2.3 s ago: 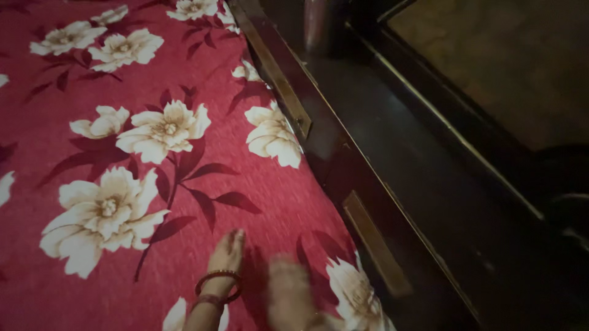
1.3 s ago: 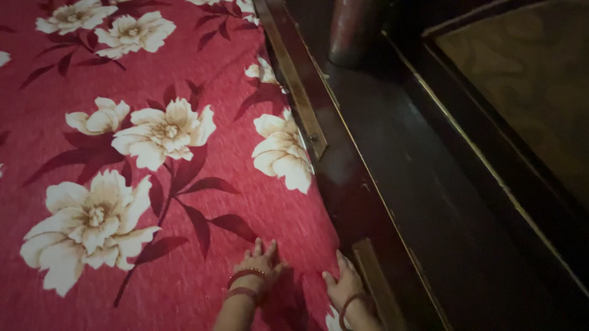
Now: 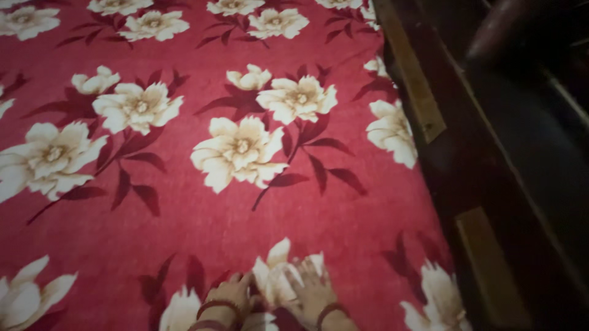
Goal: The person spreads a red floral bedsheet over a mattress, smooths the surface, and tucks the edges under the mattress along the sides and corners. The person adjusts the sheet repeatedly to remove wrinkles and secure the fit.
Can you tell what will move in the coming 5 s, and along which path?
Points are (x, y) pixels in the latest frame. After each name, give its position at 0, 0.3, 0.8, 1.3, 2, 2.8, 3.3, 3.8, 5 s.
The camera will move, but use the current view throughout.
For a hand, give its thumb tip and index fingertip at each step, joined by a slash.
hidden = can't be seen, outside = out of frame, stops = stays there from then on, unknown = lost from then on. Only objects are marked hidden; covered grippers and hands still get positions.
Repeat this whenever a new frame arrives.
red floral bedsheet: (221, 161) (221, 161) (221, 161) (221, 161) (221, 161) (221, 161) (49, 13) (39, 31) (87, 12)
left hand: (255, 299)/(250, 275) (173, 310)/(178, 288) outside outside outside outside outside outside/(4, 53) (35, 35)/(31, 25)
right hand: (288, 306)/(290, 269) (279, 302)/(283, 265) (239, 289)/(243, 271) (155, 229)/(166, 227) outside/(5, 203) outside (18, 112)/(32, 95) (15, 83)/(23, 62) (44, 25)/(58, 13)

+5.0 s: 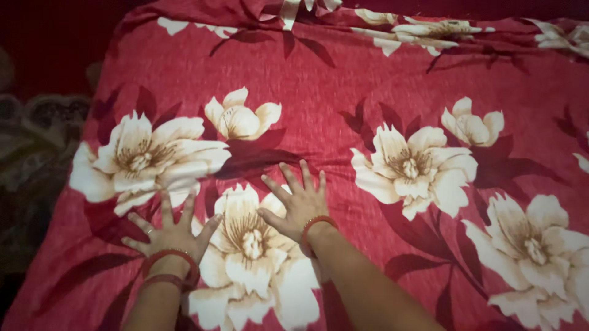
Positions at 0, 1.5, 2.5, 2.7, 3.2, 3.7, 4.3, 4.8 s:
red floral bedsheet: (322, 170) (286, 105) (268, 84) (287, 89) (309, 113) (326, 99) (302, 82) (286, 86)
left hand: (220, 219)/(192, 189) (203, 133)/(191, 104) (205, 128)/(193, 94) (198, 126)/(187, 94) (192, 109)/(178, 86) (198, 98)/(186, 74) (206, 62)/(190, 39) (187, 24)/outside
right hand: (260, 213)/(265, 174) (222, 136)/(222, 108) (230, 130)/(229, 95) (226, 128)/(227, 98) (197, 141)/(208, 118) (195, 128)/(212, 102) (208, 61)/(219, 39) (207, 42)/(214, 21)

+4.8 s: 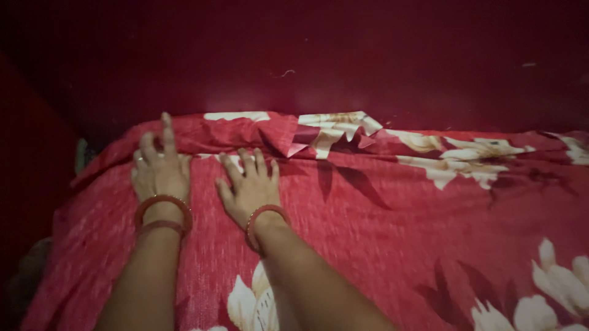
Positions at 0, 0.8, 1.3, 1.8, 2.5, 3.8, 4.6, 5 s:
red floral bedsheet: (331, 225) (316, 203) (311, 194) (303, 195) (301, 195) (319, 191) (339, 186) (333, 177)
left hand: (188, 158)/(163, 119) (175, 142)/(164, 126) (192, 152)/(189, 143) (188, 150)/(176, 129) (212, 148)/(164, 127) (232, 143)/(234, 131) (227, 134)/(219, 129) (223, 118)/(208, 133)
right hand: (219, 184)/(227, 153) (229, 139)/(238, 120) (243, 160)/(248, 149) (231, 115)/(247, 92) (158, 118)/(145, 82) (233, 121)/(250, 137) (234, 129)/(247, 148) (249, 117)/(249, 111)

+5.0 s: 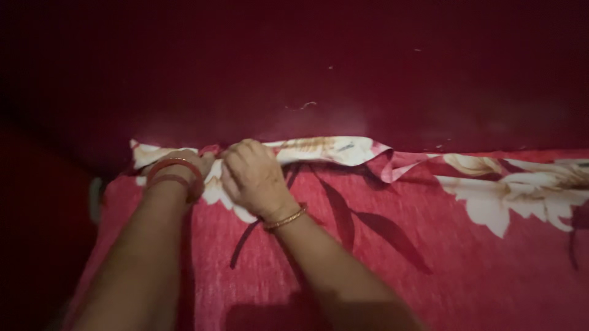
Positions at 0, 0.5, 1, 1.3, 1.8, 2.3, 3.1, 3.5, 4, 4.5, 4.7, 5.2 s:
red floral bedsheet: (341, 239) (340, 248) (340, 243) (344, 240) (342, 242) (348, 258) (357, 267) (351, 261) (360, 267) (391, 279) (398, 284) (406, 282)
left hand: (204, 154)/(190, 170) (211, 159)/(201, 167) (200, 157)/(195, 173) (187, 164)/(192, 182) (190, 160)/(191, 162) (218, 170)/(207, 164) (320, 226)/(321, 208) (323, 229)/(323, 192) (330, 201)/(318, 177) (332, 173)/(319, 180) (334, 173)/(318, 176) (309, 173)/(296, 177)
right hand: (220, 165)/(223, 155) (223, 162)/(241, 189) (229, 160)/(241, 176) (210, 166)/(229, 181) (189, 157)/(207, 176) (317, 254)/(332, 214) (365, 193)/(365, 182) (375, 180)/(372, 161) (353, 185)/(363, 177) (376, 202)/(371, 184) (347, 198)/(349, 179) (332, 176)/(333, 180)

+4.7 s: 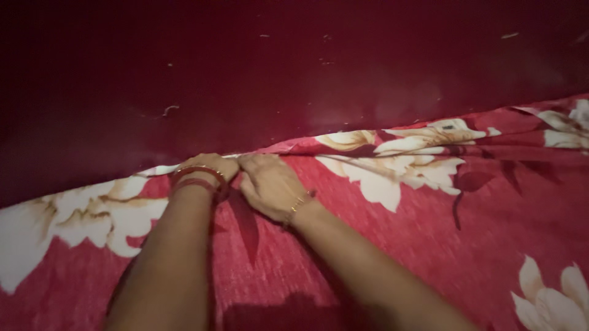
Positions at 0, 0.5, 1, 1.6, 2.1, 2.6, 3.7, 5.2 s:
red floral bedsheet: (313, 234) (319, 231) (278, 234) (271, 230) (264, 221) (273, 218) (234, 223) (349, 211)
left hand: (230, 156)/(217, 164) (202, 162)/(191, 170) (187, 148)/(178, 165) (161, 146)/(152, 159) (140, 141)/(136, 164) (128, 140)/(128, 149) (50, 153)/(52, 178) (329, 181)/(310, 152)
right hand: (245, 174)/(243, 156) (230, 160)/(233, 164) (206, 155)/(221, 157) (192, 139)/(203, 140) (177, 136)/(197, 147) (143, 135)/(160, 157) (93, 142)/(129, 160) (359, 189)/(347, 162)

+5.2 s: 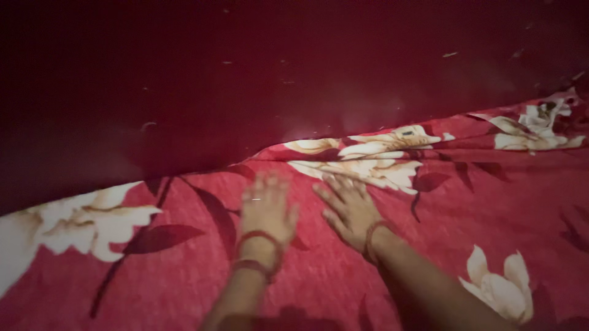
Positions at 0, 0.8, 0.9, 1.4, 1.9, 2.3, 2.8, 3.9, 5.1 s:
red floral bedsheet: (313, 234) (337, 218) (336, 219) (325, 221) (322, 227) (326, 234) (350, 234) (329, 237) (305, 235)
left hand: (296, 203)/(281, 174) (311, 177)/(310, 159) (312, 178)/(310, 159) (313, 179)/(301, 145) (298, 157)/(283, 159) (292, 149)/(276, 156) (270, 164)/(255, 169) (258, 147)/(232, 177) (234, 145)/(219, 163)
right hand: (325, 214)/(317, 186) (339, 140)/(341, 141) (345, 123)/(346, 127) (347, 135)/(357, 125) (327, 152)/(331, 147) (309, 162)/(300, 154) (300, 166)/(296, 169) (274, 143)/(282, 167) (246, 141)/(254, 149)

